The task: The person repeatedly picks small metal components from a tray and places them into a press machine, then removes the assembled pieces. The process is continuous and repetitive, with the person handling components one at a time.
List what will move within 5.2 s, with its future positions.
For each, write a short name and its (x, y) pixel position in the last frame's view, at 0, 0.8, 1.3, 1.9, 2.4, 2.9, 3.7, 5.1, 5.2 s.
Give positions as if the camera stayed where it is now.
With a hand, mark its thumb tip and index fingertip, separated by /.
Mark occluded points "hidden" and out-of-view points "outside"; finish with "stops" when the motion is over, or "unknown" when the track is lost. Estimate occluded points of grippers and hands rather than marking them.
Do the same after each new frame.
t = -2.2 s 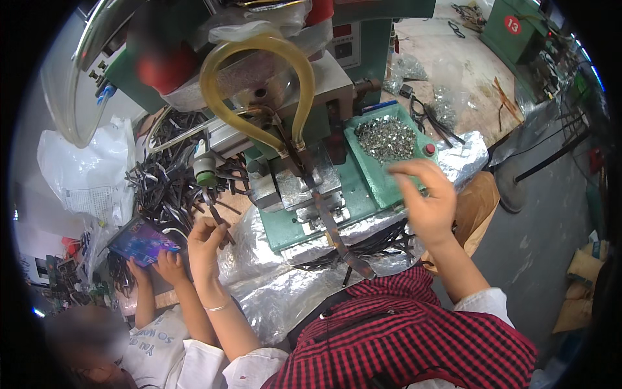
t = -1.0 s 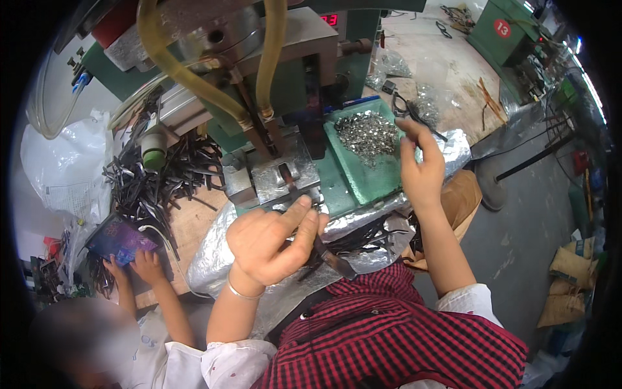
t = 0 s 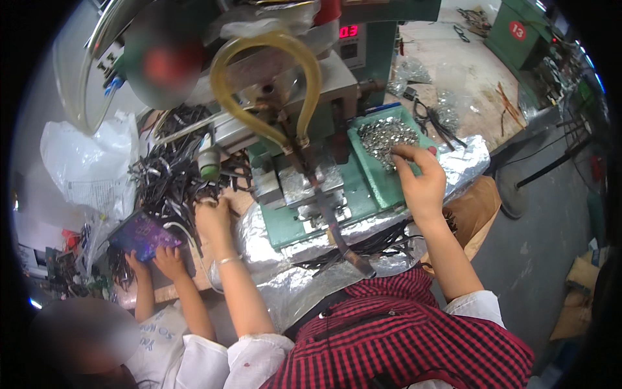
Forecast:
dark eyeglass temple arm: hidden (233, 209) (328, 212) (335, 225) (336, 231) (336, 231) hidden hidden hidden
dark eyeglass temple arm: hidden hidden hidden hidden hidden hidden (298, 220) (337, 231) (337, 231)
left hand: (221, 193)/(215, 205) (219, 203)/(205, 206) (336, 227)/(334, 230) (342, 221)/(339, 224) (218, 186)/(216, 174) (217, 193)/(215, 185) (308, 249)/(304, 243) (240, 171)/(227, 176) (237, 178)/(226, 182)
right hand: (401, 160)/(400, 151) (324, 166)/(337, 135) (379, 169)/(375, 145) (405, 179)/(406, 170) (405, 162)/(403, 154) (429, 179)/(429, 172) (316, 193)/(326, 142) (405, 162)/(401, 155) (418, 168)/(415, 162)

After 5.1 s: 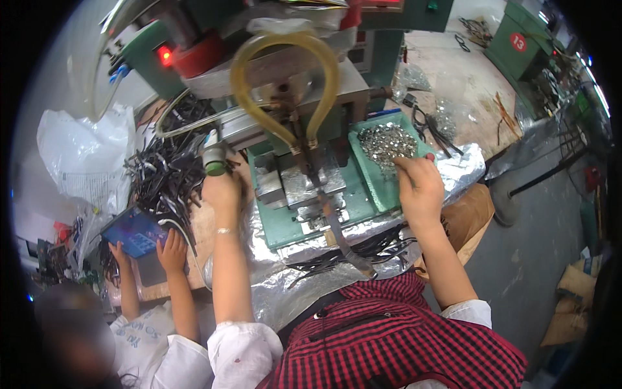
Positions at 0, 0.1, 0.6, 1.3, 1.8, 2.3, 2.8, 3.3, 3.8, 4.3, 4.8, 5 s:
dark eyeglass temple arm: hidden hidden (217, 204) (180, 168) (343, 236) (339, 238) (339, 232) (339, 232) (339, 232) hidden hidden hidden
dark eyeglass temple arm: hidden hidden hidden hidden hidden hidden hidden hidden (206, 202) (338, 235) (333, 234) (341, 236)
left hand: (236, 171)/(222, 176) (232, 178)/(221, 181) (202, 191)/(211, 203) (189, 165)/(196, 155) (349, 233)/(345, 229) (348, 236)/(342, 228) (201, 193)/(197, 187) (203, 199)/(199, 194) (184, 203)/(190, 202) (349, 231)/(342, 231) (345, 226)/(339, 226) (340, 241)/(342, 229)
right hand: (403, 167)/(399, 160) (415, 173)/(413, 167) (380, 162)/(373, 152) (313, 168)/(335, 130) (398, 182)/(394, 166) (394, 183)/(403, 177) (394, 163)/(392, 157) (414, 186)/(414, 178) (324, 167)/(334, 138) (392, 179)/(386, 164) (406, 181)/(410, 175) (402, 182)/(406, 179)

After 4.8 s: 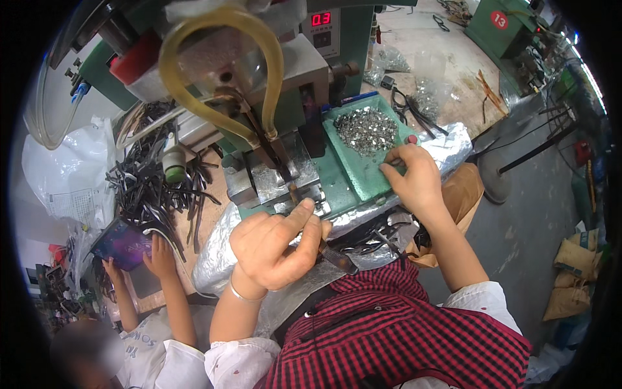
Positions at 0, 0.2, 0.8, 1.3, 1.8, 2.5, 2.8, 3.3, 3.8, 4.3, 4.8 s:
dark eyeglass temple arm: hidden hidden hidden (186, 196) (247, 224) (150, 175) (179, 238) (177, 206) (299, 210) (316, 232) (322, 230)
left hand: (324, 220)/(316, 222) (320, 236)/(320, 224) (189, 197)/(191, 187) (189, 196)/(192, 198) (267, 247)/(249, 241) (152, 166)/(147, 153) (155, 246)/(159, 234) (154, 215)/(153, 204) (318, 234)/(315, 229) (323, 227)/(320, 223) (169, 235)/(166, 232)
right hand: (389, 166)/(392, 160) (384, 167)/(389, 164) (381, 155)/(380, 147) (320, 147)/(317, 133) (283, 188)/(293, 132) (374, 162)/(376, 156) (379, 147)/(374, 138) (287, 160)/(291, 128) (315, 158)/(310, 105) (380, 169)/(383, 162) (373, 146)/(368, 135)

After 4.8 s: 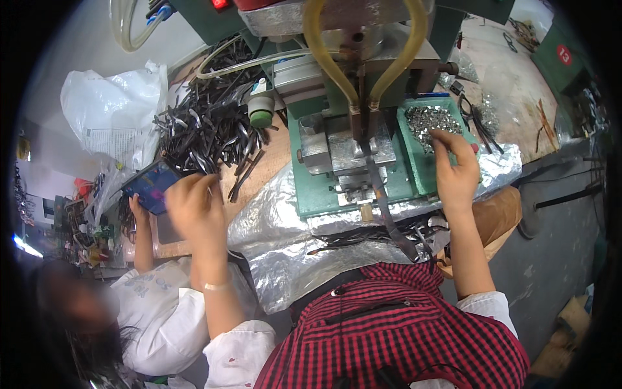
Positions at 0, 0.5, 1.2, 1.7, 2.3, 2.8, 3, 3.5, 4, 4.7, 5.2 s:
dark eyeglass temple arm: hidden hidden (235, 174) (382, 212) (379, 212) (379, 212) (379, 212) (379, 212) hidden hidden hidden
dark eyeglass temple arm: hidden hidden hidden hidden hidden hidden (240, 156) (243, 172) (378, 195) (385, 211) (385, 211)
left hand: (213, 187)/(210, 184) (238, 171)/(236, 167) (219, 178)/(222, 160) (374, 214)/(385, 210) (333, 241)/(344, 233) (243, 158)/(232, 158) (243, 170)/(240, 162) (242, 169)/(244, 169) (389, 215)/(388, 207) (328, 235)/(329, 224) (240, 171)/(232, 175)
right hand: (437, 143)/(435, 133) (462, 174)/(463, 166) (357, 140)/(378, 98) (448, 157)/(444, 138) (437, 161)/(441, 156) (441, 153)/(440, 145) (473, 178)/(473, 170) (372, 140)/(385, 112) (389, 153)/(395, 97) (454, 167)/(456, 164) (458, 160)/(457, 153)

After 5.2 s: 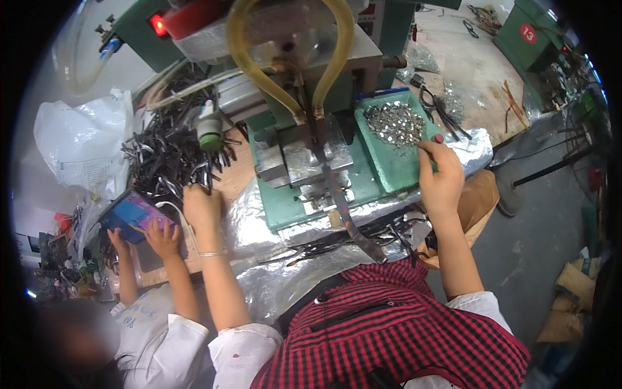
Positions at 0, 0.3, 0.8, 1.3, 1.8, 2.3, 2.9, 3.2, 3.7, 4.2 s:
dark eyeglass temple arm: hidden (202, 181) (198, 192) (343, 216) (345, 222) (344, 214) (344, 214) (344, 214) hidden hidden
dark eyeglass temple arm: hidden hidden hidden hidden hidden hidden (215, 171) (217, 192) (342, 212) (349, 213)
left hand: (211, 191)/(204, 195) (206, 186)/(205, 187) (200, 193)/(196, 186) (348, 212)/(346, 211) (336, 223)/(346, 212) (188, 171)/(184, 163) (213, 173)/(211, 161) (214, 197)/(212, 189) (349, 219)/(351, 220) (345, 237)/(354, 224)
right hand: (423, 153)/(422, 147) (423, 169)/(420, 158) (327, 146)/(343, 110) (386, 118)/(400, 77) (408, 155)/(412, 152) (404, 138)/(402, 128) (376, 145)/(371, 134) (331, 144)/(342, 115) (384, 125)/(391, 83) (404, 155)/(409, 152)

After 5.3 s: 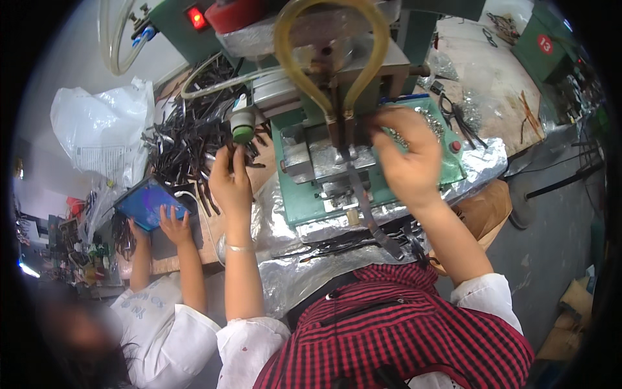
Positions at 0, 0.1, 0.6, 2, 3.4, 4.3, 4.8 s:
dark eyeglass temple arm: (233, 156) (237, 173) (330, 216) (368, 214) hidden hidden hidden
dark eyeglass temple arm: hidden hidden hidden hidden (360, 219) (379, 215) (379, 215)
left hand: (237, 153)/(235, 152) (243, 172)/(246, 172) (351, 229)/(343, 216) (241, 184)/(231, 191) (368, 210)/(366, 210) (233, 177)/(220, 175) (215, 155)/(208, 155)
right hand: (384, 139)/(381, 128) (355, 142)/(357, 127) (352, 181)/(361, 115) (413, 146)/(413, 138) (432, 118)/(444, 86) (417, 136)/(415, 125) (444, 163)/(444, 155)

